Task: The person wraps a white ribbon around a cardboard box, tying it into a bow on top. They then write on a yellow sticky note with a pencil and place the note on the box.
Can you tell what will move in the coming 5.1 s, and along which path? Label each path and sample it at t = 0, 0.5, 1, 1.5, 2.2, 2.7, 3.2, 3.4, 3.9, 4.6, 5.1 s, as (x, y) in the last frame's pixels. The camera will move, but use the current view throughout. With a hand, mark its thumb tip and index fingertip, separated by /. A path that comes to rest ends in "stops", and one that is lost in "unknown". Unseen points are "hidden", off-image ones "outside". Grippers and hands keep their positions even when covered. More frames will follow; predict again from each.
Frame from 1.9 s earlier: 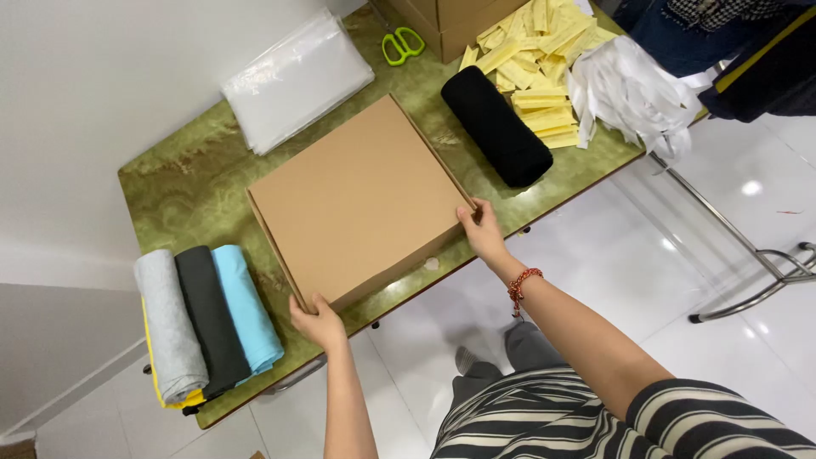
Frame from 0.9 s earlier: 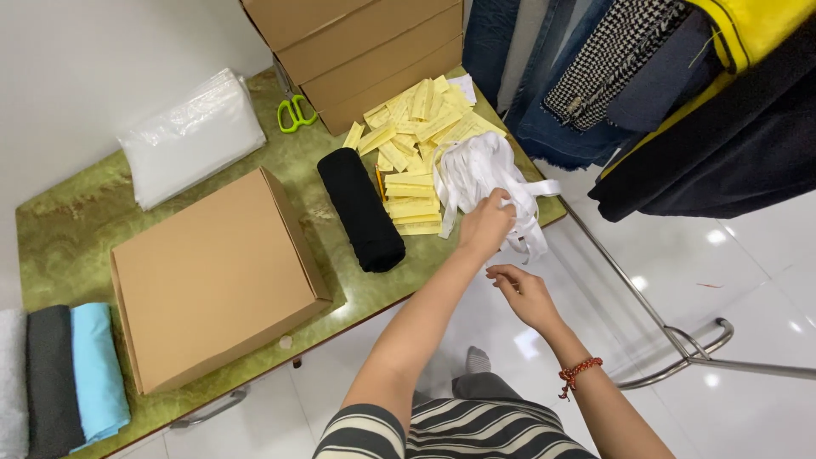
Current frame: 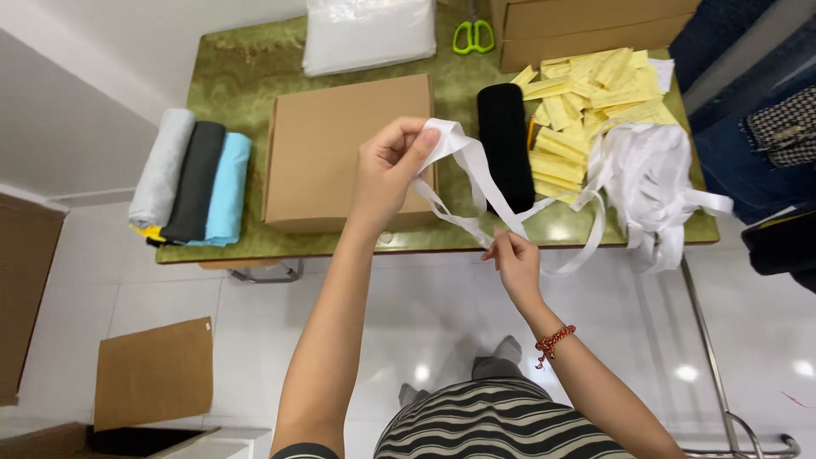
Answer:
long white ribbon: (469, 159) (243, 325) (156, 436) (129, 419) (149, 409) (158, 402) (157, 417) (156, 418) (168, 397) (298, 241) (340, 191)
left hand: (437, 133)/(442, 129) (180, 290)/(194, 278) (30, 435)/(52, 414) (118, 422)/(122, 402) (156, 442)/(159, 449) (134, 433)/(145, 434) (132, 435)/(140, 441) (130, 435)/(138, 438) (145, 412)/(151, 414) (217, 266)/(219, 273) (249, 208)/(253, 212)
right hand: (498, 234)/(489, 257) (303, 337)/(309, 308) (234, 403)/(229, 393) (125, 418)/(107, 401) (154, 327)/(154, 333) (172, 370)/(191, 384) (158, 389)/(182, 398) (157, 395)/(175, 400) (184, 376)/(207, 381) (373, 214)/(388, 220) (419, 171)/(428, 177)

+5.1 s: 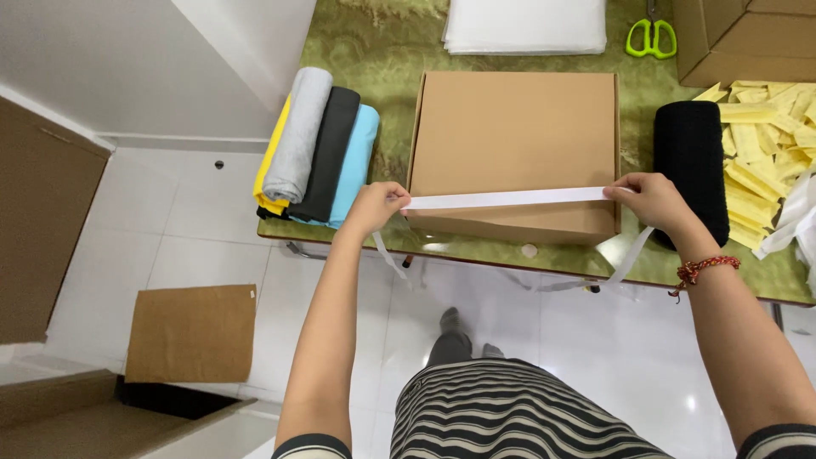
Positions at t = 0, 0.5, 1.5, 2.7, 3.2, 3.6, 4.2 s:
flat brown cardboard box: (516, 153) (516, 153) (517, 161) (541, 107) (531, 61) (530, 70) (530, 70)
long white ribbon: (510, 198) (504, 168) (514, 153) (618, 183) (616, 179) (606, 165) (563, 136)
left hand: (406, 201)/(409, 206) (406, 162)/(402, 169) (407, 146)/(412, 154) (396, 107)/(396, 112) (401, 95)/(396, 102) (398, 98)/(398, 103) (412, 121)/(414, 127)
right hand: (605, 190)/(609, 198) (604, 165)/(620, 177) (616, 156)/(610, 163) (628, 133)/(631, 131) (646, 104)/(635, 119) (629, 133)/(612, 130) (553, 135)/(549, 128)

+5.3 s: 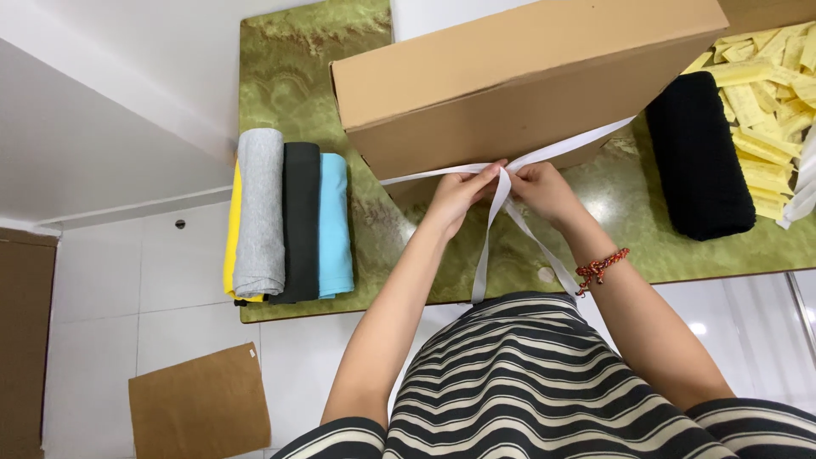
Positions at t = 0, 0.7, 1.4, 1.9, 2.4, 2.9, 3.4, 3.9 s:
long white ribbon: (505, 172) (505, 173) (507, 180) (493, 220) (480, 176) (484, 191) (477, 193) (484, 189)
left hand: (509, 162)/(505, 164) (513, 163)/(513, 165) (510, 170)/(514, 175) (498, 194)/(508, 185) (500, 200)/(503, 192) (478, 178)/(482, 170) (473, 176)/(474, 166) (471, 184)/(465, 171)
right hand: (499, 173)/(501, 187) (492, 178)/(497, 196) (506, 198)/(508, 204) (464, 181)/(472, 176) (476, 171)/(480, 171) (504, 196)/(502, 197) (502, 209)/(497, 204) (517, 198)/(510, 201)

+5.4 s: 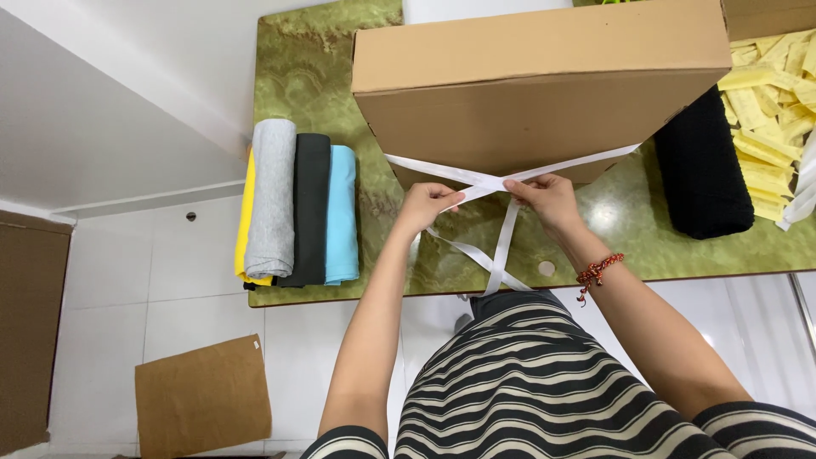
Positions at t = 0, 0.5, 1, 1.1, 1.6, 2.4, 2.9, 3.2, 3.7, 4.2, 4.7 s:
flat brown cardboard box: (533, 96) (533, 96) (533, 96) (533, 96) (533, 96) (533, 96) (533, 96) (533, 96) (533, 96) (540, 113) (531, 71)
long white ribbon: (491, 184) (500, 176) (504, 177) (503, 179) (493, 175) (506, 166) (509, 159) (512, 159) (512, 156) (511, 159) (510, 138)
left hand: (464, 197)/(460, 199) (491, 167)/(485, 178) outside outside outside (527, 110)/(514, 111) (540, 65)/(519, 69) (533, 54)/(515, 58) (528, 46)/(533, 11) (552, 121)/(542, 31) (542, 61)/outside
right hand: (505, 183)/(515, 184) (506, 182)/(513, 187) (506, 185)/(513, 194) (506, 185)/(512, 194) (507, 179)/(511, 187) (509, 174)/(512, 179) (510, 170)/(510, 179) (507, 181)/(502, 187) (502, 186)/(494, 183) (501, 184)/(492, 185) (503, 199)/(489, 202)

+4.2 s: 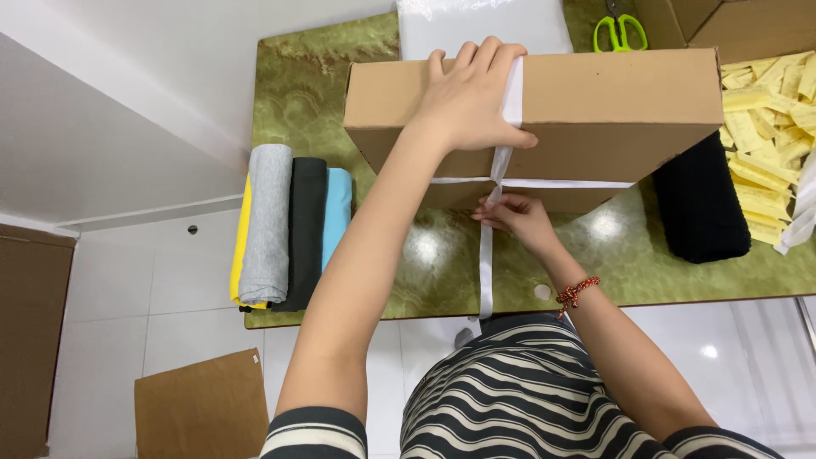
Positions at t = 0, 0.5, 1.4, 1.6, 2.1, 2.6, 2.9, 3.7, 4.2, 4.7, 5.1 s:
flat brown cardboard box: (525, 134) (513, 101) (500, 168) (497, 166) (495, 226) (474, 217) (485, 201) (509, 172) stops
long white ribbon: (496, 181) (492, 161) (433, 204) (425, 227) (415, 211) (447, 175) (461, 180) (506, 165) (510, 173) stops
left hand: (532, 146)/(520, 59) (516, 92)/outside (376, 131)/(388, 23) (371, 186)/(378, 58) (440, 276)/(435, 173) (441, 271)/(462, 235) (479, 267)/(501, 251) (499, 241)/(502, 214) (506, 212)/(500, 177) (511, 170)/(512, 155) (513, 102)/(507, 93)
right hand: (488, 203)/(480, 204) (490, 219)/(477, 221) (531, 186)/(521, 181) (563, 157)/(551, 153) (534, 89)/(526, 81) (476, 114)/(469, 105) (485, 141)/(480, 122) (515, 221)/(531, 192) (516, 251)/(517, 222) (521, 233)/(514, 217) (516, 213)/(507, 212)

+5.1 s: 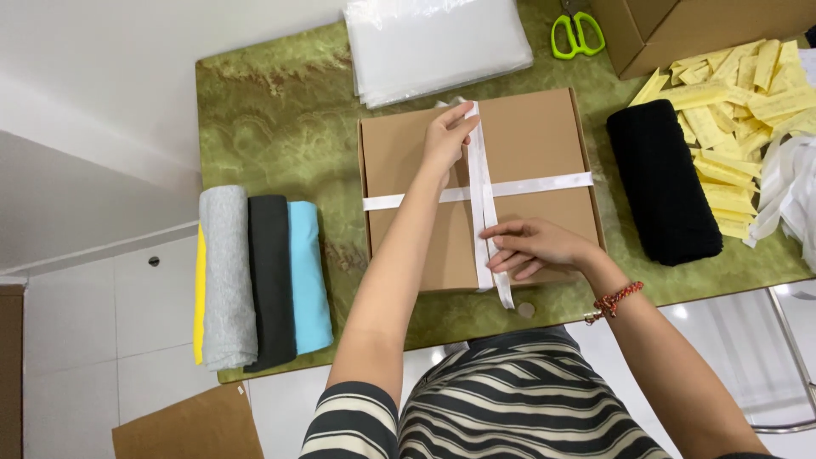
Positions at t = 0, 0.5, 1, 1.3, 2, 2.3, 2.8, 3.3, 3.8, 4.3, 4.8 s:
left hand: (477, 118)/(469, 106) (456, 144)/(453, 134) (488, 229)/(495, 211) (485, 229)/(496, 211) (482, 221)/(492, 205) (481, 220)/(492, 206) (480, 221)/(488, 199) (481, 230)/(484, 201) (484, 229)/(472, 194) (484, 233)/(470, 195) (483, 236)/(467, 217)
right hand: (492, 240)/(483, 235) (495, 236)/(482, 233) (495, 246)/(486, 234) (503, 175)/(495, 160) (469, 113)/(460, 99) (473, 105)/(467, 100) (481, 109)/(470, 105) (480, 114)/(470, 113) (484, 123)/(473, 119) (471, 169)/(476, 174) (483, 249)/(484, 256)

